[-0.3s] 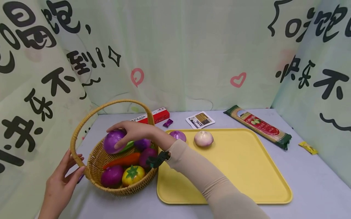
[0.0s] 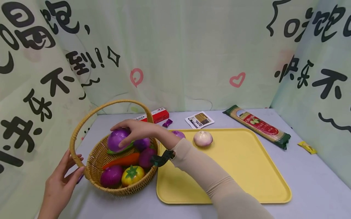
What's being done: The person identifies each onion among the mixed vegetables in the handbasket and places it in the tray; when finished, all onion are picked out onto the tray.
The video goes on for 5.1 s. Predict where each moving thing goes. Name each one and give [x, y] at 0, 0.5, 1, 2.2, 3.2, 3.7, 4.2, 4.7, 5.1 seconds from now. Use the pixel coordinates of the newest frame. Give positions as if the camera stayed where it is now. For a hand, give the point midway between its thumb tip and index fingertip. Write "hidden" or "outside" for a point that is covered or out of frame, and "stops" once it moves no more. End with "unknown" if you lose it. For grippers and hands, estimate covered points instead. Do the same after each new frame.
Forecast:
purple onion: [119, 140] [127, 137] [136, 135] [159, 128] [178, 127] [188, 129] [197, 129] [206, 128] [214, 128]
right hand: [122, 138] [130, 135] [139, 132] [162, 125] [181, 125] [191, 128] [200, 128] [209, 127] [216, 127]

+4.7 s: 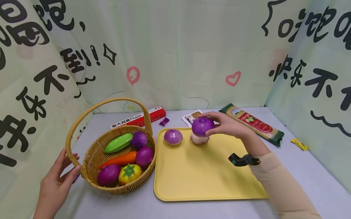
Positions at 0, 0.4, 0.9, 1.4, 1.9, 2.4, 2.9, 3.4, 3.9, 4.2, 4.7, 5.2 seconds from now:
purple onion: [202, 127] [210, 126] [216, 127] [219, 128] [221, 129] [222, 130] [224, 134] stops
right hand: [206, 125] [213, 125] [218, 125] [222, 125] [224, 126] [225, 127] [228, 131] [228, 132] [232, 128] [232, 126] [229, 123] [221, 120]

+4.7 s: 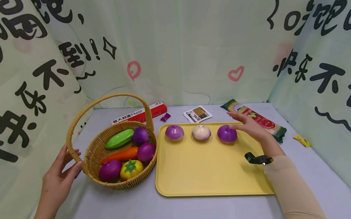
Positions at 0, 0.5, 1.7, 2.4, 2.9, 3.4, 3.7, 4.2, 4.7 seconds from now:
right hand: [232, 119] [224, 117] [175, 121] [155, 121] [157, 119] [152, 123] [145, 127] [136, 133] [133, 131]

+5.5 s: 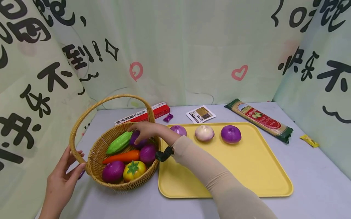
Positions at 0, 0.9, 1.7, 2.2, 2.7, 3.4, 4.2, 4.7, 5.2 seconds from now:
dark purple onion: [138, 139] [137, 140] [134, 135] [134, 135] [139, 132] [151, 129] [164, 129] [169, 130] [171, 135]
right hand: [138, 137] [140, 139] [138, 135] [139, 132] [146, 129] [159, 126] [171, 125] [176, 127] [179, 133]

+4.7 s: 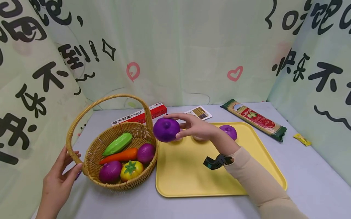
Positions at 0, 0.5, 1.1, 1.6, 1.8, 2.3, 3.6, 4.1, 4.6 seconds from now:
dark purple onion: [167, 130] [168, 135] [171, 145] [174, 152] [174, 155] [176, 160] stops
right hand: [174, 126] [177, 132] [179, 142] [181, 148] [182, 151] [184, 156] [187, 152] [188, 149] [188, 143]

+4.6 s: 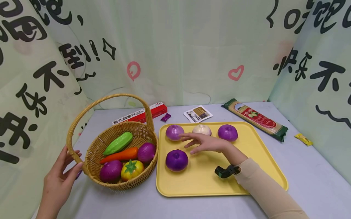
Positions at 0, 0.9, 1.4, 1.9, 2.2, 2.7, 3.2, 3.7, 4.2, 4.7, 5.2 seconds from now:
reddish-purple onion: [146, 153] [146, 153] [146, 153] [146, 153] [146, 153] [146, 153] [146, 153] [146, 153] [147, 153] [145, 152] [141, 148]
right hand: [189, 143] [177, 132] [161, 135] [149, 139] [147, 142] [147, 147] [147, 145] [149, 148] [150, 152] [147, 151] [142, 145]

